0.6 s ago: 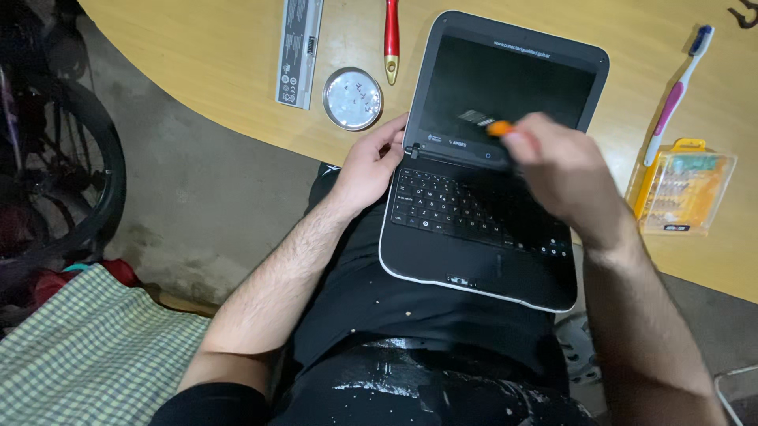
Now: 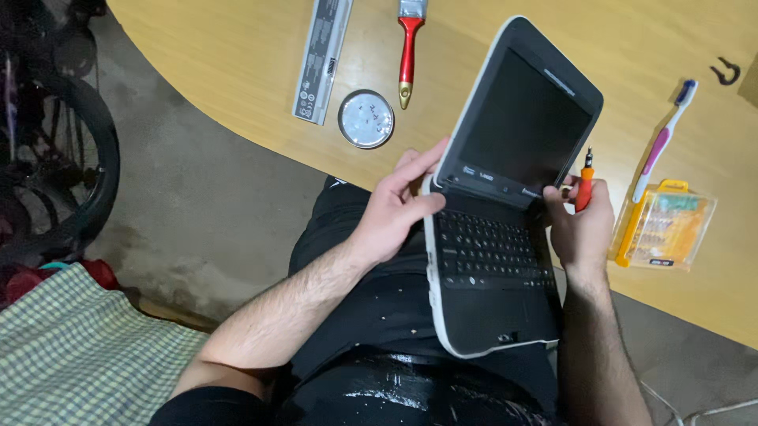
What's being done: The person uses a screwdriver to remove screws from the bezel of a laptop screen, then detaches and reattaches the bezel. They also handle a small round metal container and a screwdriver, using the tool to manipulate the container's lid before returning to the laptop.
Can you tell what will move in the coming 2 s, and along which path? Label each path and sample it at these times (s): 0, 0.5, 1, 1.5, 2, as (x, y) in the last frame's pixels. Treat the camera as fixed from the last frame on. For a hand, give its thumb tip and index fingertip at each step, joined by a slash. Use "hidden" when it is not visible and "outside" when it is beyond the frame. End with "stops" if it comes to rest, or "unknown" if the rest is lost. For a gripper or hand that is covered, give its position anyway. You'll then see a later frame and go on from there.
small black and white laptop: (500, 199) (510, 210) (509, 181) (534, 161) (549, 154)
orange-handled screwdriver: (585, 185) (572, 180) (576, 162) (591, 184) hidden
left hand: (444, 200)/(444, 141) (466, 225)/(460, 155) (475, 175)/(475, 123) (498, 153)/(524, 106) (545, 184)/(574, 121)
right hand: (547, 188)/(573, 197) (547, 187)/(565, 194) (530, 182)/(547, 192) (581, 178)/(604, 167) (538, 152)/(560, 115)

